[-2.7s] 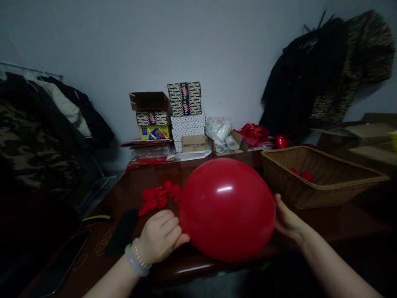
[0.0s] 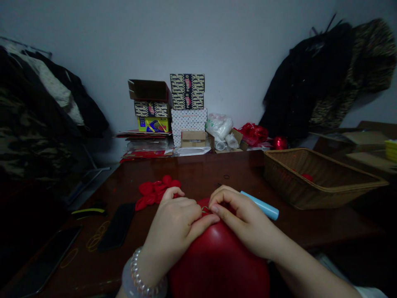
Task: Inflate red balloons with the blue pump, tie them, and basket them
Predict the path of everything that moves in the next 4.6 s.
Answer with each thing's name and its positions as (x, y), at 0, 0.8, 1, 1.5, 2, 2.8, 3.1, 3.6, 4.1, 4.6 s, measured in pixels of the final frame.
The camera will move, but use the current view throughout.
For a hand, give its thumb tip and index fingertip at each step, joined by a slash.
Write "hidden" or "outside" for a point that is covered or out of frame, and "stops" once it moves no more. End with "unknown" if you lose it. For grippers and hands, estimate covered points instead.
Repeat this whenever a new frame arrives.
inflated red balloon: (218, 261) (219, 242) (219, 244) (231, 239) (234, 252) (235, 251) (231, 251) (231, 257) (230, 255) (232, 257)
small rubber band: (207, 210) (215, 205) (218, 205) (225, 204) (214, 198) (217, 212) (219, 213) hidden hidden hidden
left hand: (215, 218)/(196, 228) (218, 211)/(211, 220) (217, 209)/(213, 223) (215, 207)/(210, 224) (222, 215)/(217, 233) (219, 211)/(216, 232) (215, 205)/(213, 223) (215, 207)/(211, 222) (206, 206)/(213, 205) (210, 220)/(219, 221)
right hand: (213, 206)/(214, 213) (223, 202)/(223, 209) (223, 204)/(223, 211) (239, 196)/(237, 204) (219, 204)/(229, 205) (215, 228)/(207, 198) (216, 224)/(209, 203) (217, 221)/(217, 228) (222, 221)/(218, 226) (225, 227)/(222, 236)

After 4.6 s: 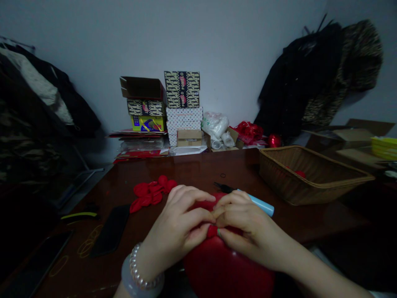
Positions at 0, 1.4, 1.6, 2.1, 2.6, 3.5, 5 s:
inflated red balloon: (228, 261) (221, 251) (218, 247) (215, 251) (222, 257) (223, 258) (229, 263)
small rubber band: hidden (212, 201) (211, 201) (216, 207) (215, 209) hidden (224, 222)
left hand: (205, 222)/(214, 223) (200, 197)/(205, 193) (205, 200)/(207, 188) (213, 211)/(218, 202) (218, 218)/(219, 206) (216, 209)/(219, 213) (216, 216)/(220, 218)
right hand: (220, 229)/(218, 239) (228, 213)/(225, 215) (226, 217)/(224, 221) (223, 238)/(219, 245) (224, 211)/(223, 216) (219, 214)/(225, 216) (236, 224)/(243, 228)

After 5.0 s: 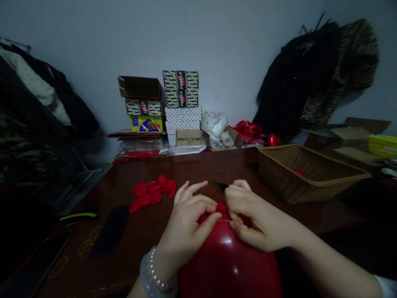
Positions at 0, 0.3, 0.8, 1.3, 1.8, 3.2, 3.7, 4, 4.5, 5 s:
inflated red balloon: (228, 261) (229, 259) (236, 262) (230, 243) (228, 235) (209, 246) (222, 263) (227, 266) (227, 268) (225, 269)
left hand: (215, 214)/(219, 216) (215, 211)/(217, 212) (219, 214)/(223, 215) (212, 208)/(216, 211) (215, 208)/(218, 214) (212, 224)/(221, 224) (213, 233)/(222, 233) (215, 232)/(223, 234) (209, 236)/(215, 239) (211, 235)/(214, 238)
right hand: (235, 222)/(242, 226) (232, 227)/(248, 232) (227, 207)/(214, 200) (228, 206)/(223, 198) (220, 212)/(218, 206) (227, 223)/(218, 226) (227, 227)/(222, 233) (226, 225)/(225, 232) (222, 231)/(223, 236) (221, 232)/(222, 236)

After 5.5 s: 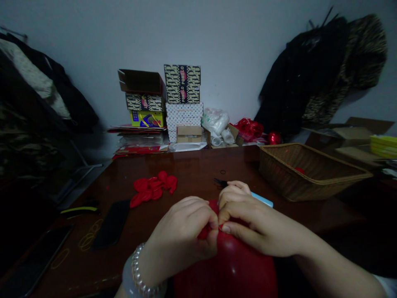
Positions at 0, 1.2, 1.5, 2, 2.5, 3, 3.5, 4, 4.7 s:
inflated red balloon: (228, 265) (227, 261) (229, 260) (226, 259) (224, 258) (226, 258) (228, 259) (229, 261) (229, 262)
left hand: (209, 228)/(213, 234) (213, 221)/(218, 229) (217, 220)/(220, 223) (215, 220)/(222, 221) (216, 214)/(219, 219) (213, 213)/(217, 214) (216, 221)/(219, 223) (216, 227)/(220, 233) (209, 228)/(215, 236)
right hand: (225, 227)/(224, 233) (218, 223)/(224, 228) (223, 218)/(226, 225) (221, 216)/(226, 223) (221, 215)/(227, 222) (224, 218)/(225, 223) (230, 225)/(225, 231) (227, 233)/(226, 237) (225, 235)/(223, 239)

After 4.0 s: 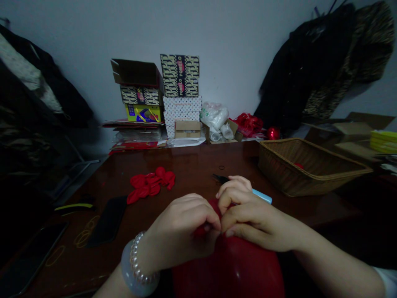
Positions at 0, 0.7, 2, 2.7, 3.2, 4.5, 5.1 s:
inflated red balloon: (228, 265) (229, 267) (230, 263) (236, 261) (237, 237) (251, 207) (265, 196)
left hand: (214, 227)/(219, 234) (207, 228)/(213, 237) (208, 223)/(211, 223) (219, 217)/(222, 205) (203, 206)/(205, 207) (207, 227)/(206, 186) (219, 215)/(230, 196)
right hand: (226, 233)/(225, 238) (224, 236)/(222, 240) (222, 205)/(223, 211) (222, 208)/(227, 214) (246, 193)/(240, 195) (271, 248)/(296, 193) (282, 236)/(320, 198)

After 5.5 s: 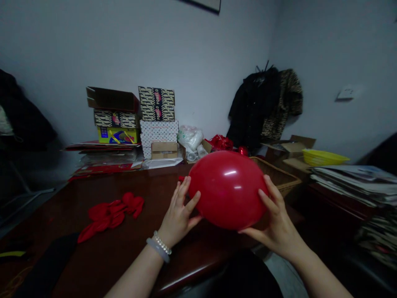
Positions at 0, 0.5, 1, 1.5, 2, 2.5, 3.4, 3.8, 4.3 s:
inflated red balloon: (228, 190) (264, 170) (269, 157) (265, 160) (263, 168) (264, 172) (262, 175) stops
left hand: (198, 211)/(201, 193) (251, 189)/(253, 166) (260, 173)/(260, 153) (261, 173)/(257, 153) (259, 176)/(256, 157) (260, 184)/(256, 164) (180, 211)/(180, 192) (142, 224)/(140, 209) (137, 219)/(138, 214)

